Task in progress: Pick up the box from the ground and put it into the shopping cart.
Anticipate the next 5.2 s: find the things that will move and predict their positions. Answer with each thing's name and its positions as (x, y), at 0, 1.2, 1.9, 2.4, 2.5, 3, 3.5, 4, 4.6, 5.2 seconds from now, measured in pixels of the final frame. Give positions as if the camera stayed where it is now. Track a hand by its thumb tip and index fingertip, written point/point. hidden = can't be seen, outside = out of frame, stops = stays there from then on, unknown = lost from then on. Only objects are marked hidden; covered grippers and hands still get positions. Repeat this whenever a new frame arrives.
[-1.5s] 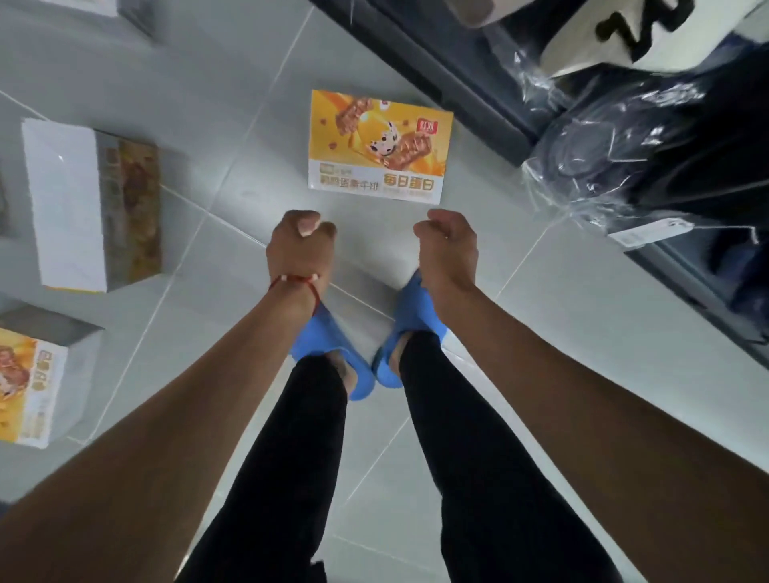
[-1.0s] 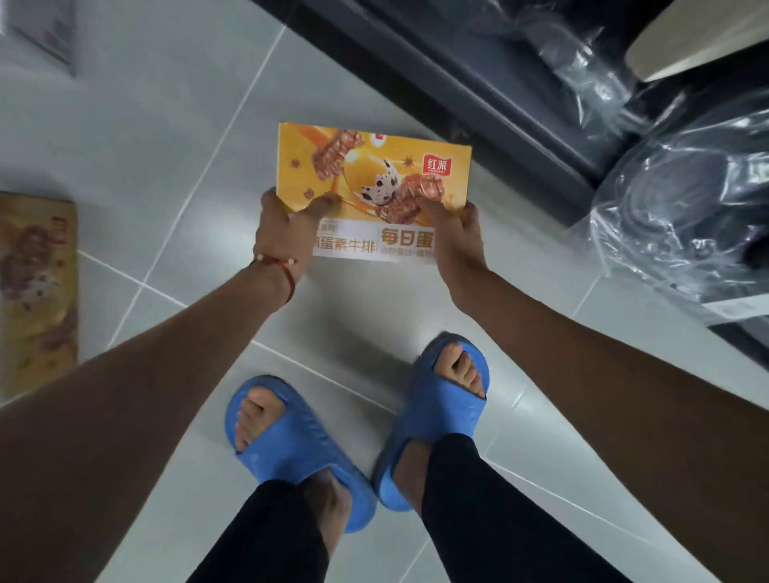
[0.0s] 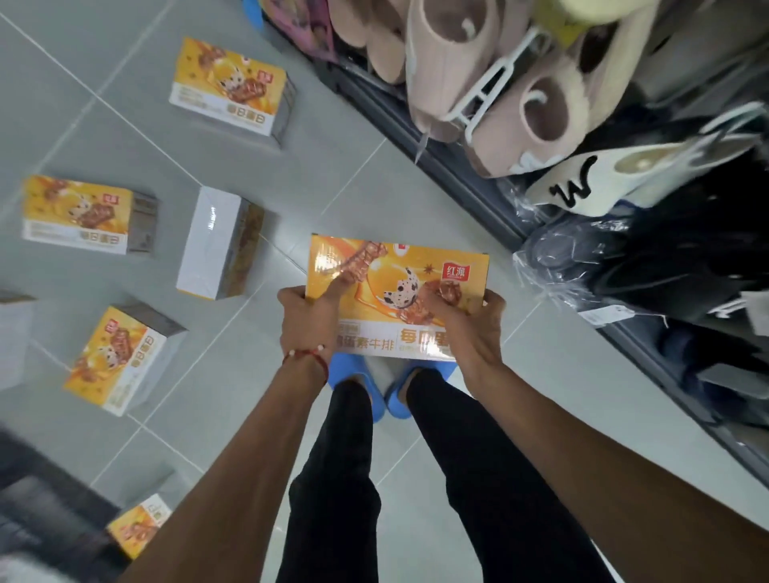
yellow and white snack box: (396, 297) hidden hidden hidden hidden outside hidden outside outside outside

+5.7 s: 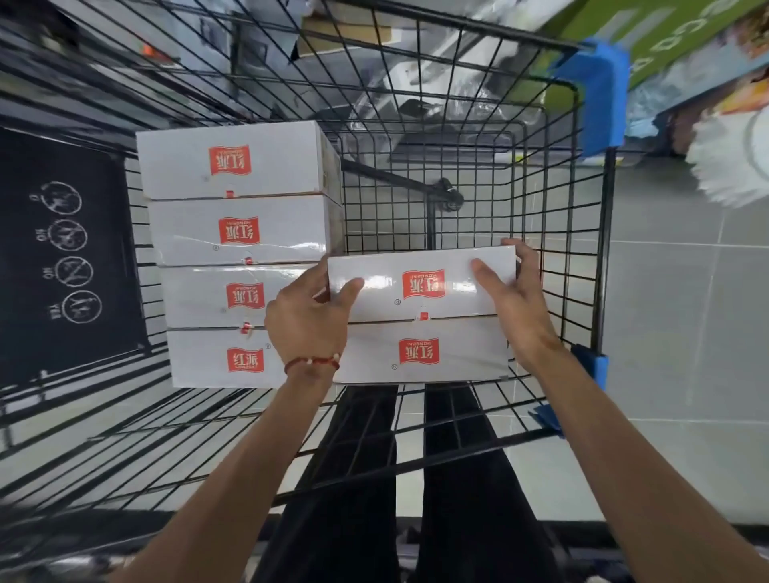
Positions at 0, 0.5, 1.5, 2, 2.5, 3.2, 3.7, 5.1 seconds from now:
left hand: (359, 275)/(339, 264) (356, 293)/(312, 250) (434, 401)/(408, 350) outside outside outside outside outside
right hand: (475, 264)/(499, 242) (464, 261)/(492, 236) (562, 425)/(558, 397) outside outside outside outside outside

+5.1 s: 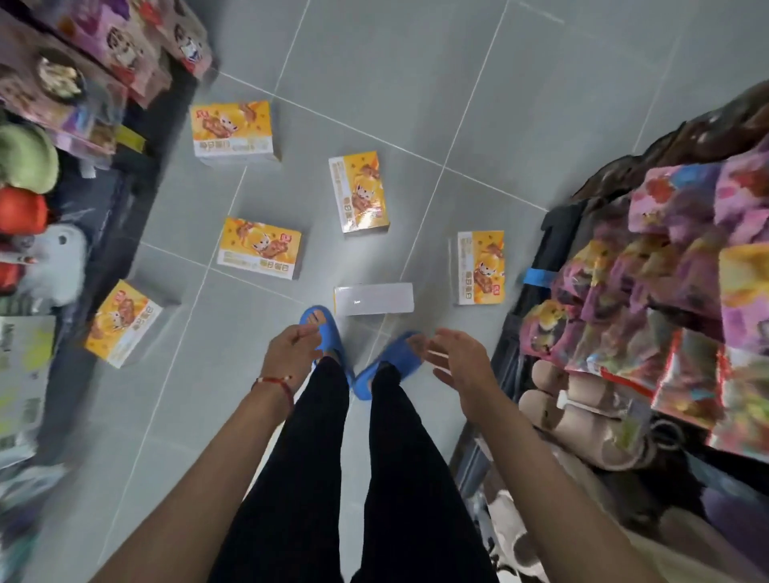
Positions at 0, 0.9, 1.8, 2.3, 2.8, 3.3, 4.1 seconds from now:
yellow and white snack box: (374, 299) (375, 300) (370, 301) (344, 288) (311, 325) (254, 328) outside
left hand: (317, 336)/(322, 334) (342, 270)/(337, 297) (334, 278)/(336, 286) (272, 291)/(288, 271) (184, 298)/(229, 308) (11, 325)/(114, 321) outside
right hand: (436, 343)/(431, 337) (409, 278)/(410, 290) (401, 289)/(393, 294) (384, 308)/(401, 278) (363, 359)/(349, 291) (246, 339)/(287, 285) outside

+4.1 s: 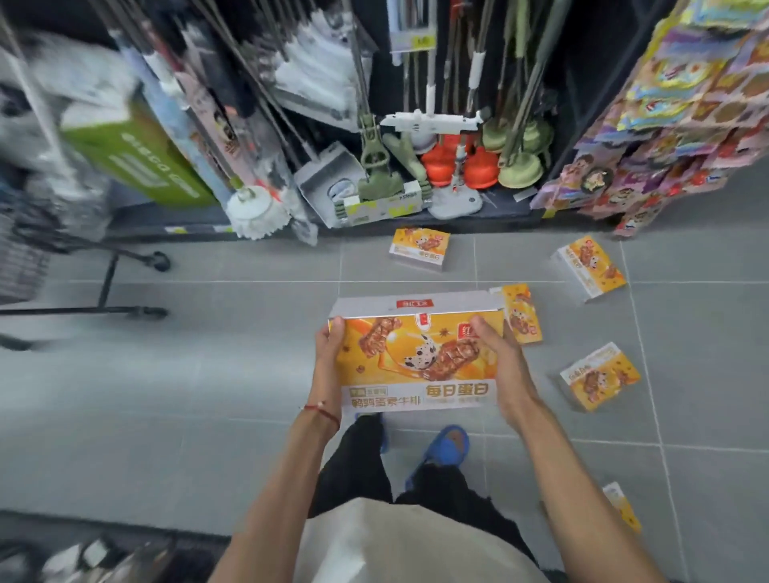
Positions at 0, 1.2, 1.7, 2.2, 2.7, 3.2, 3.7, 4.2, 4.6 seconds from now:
yellow and white snack box: (417, 352) (13, 349) outside outside outside outside outside outside outside
left hand: (342, 318)/(352, 331) outside outside outside outside outside outside outside outside
right hand: (472, 323)/(478, 318) outside/(47, 301) outside outside outside outside outside outside outside/(3, 219)

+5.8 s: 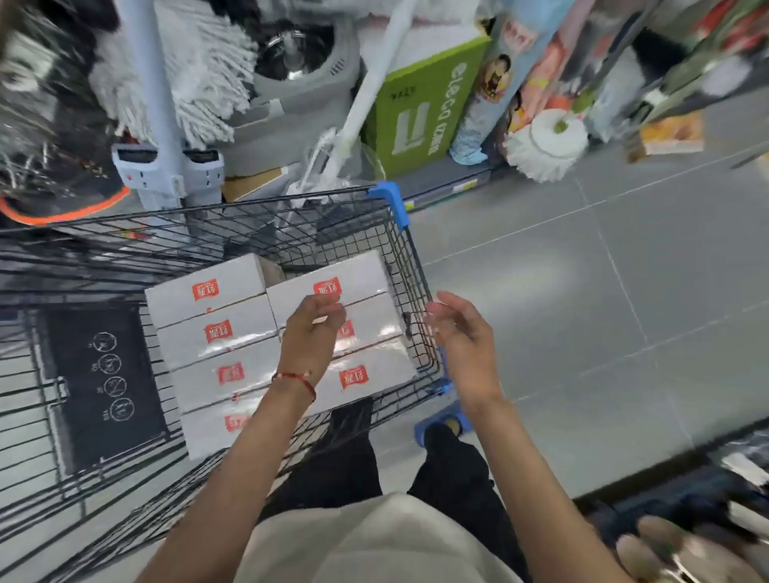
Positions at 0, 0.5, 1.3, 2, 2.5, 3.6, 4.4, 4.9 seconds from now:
left hand: (339, 314)/(341, 301) (613, 348)/(626, 332) outside outside outside outside outside outside
right hand: (435, 317)/(433, 301) (700, 390)/(702, 369) outside outside outside outside outside outside

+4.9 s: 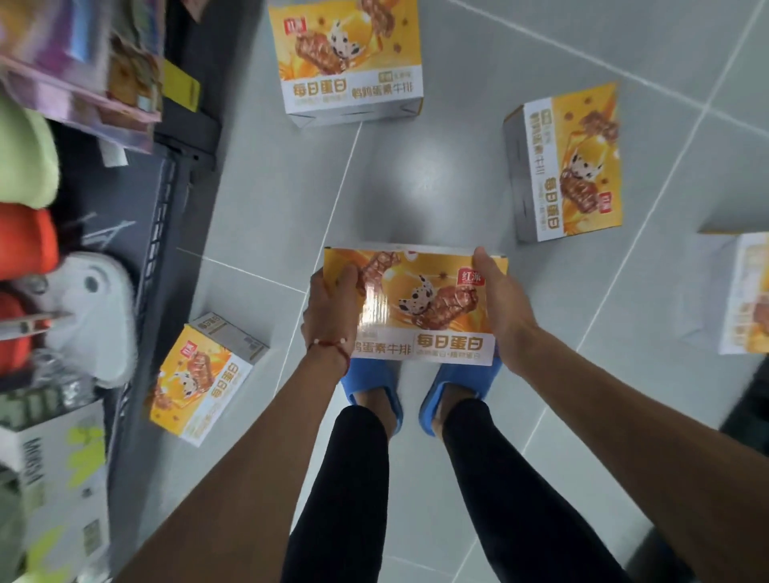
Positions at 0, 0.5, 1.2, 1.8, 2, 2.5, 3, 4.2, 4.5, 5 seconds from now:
yellow and white snack box: (415, 305) (364, 458) hidden hidden hidden hidden hidden outside outside outside
left hand: (348, 261)/(339, 269) outside/(138, 395) unknown
right hand: (477, 251)/(459, 273) (540, 365)/(547, 360) unknown

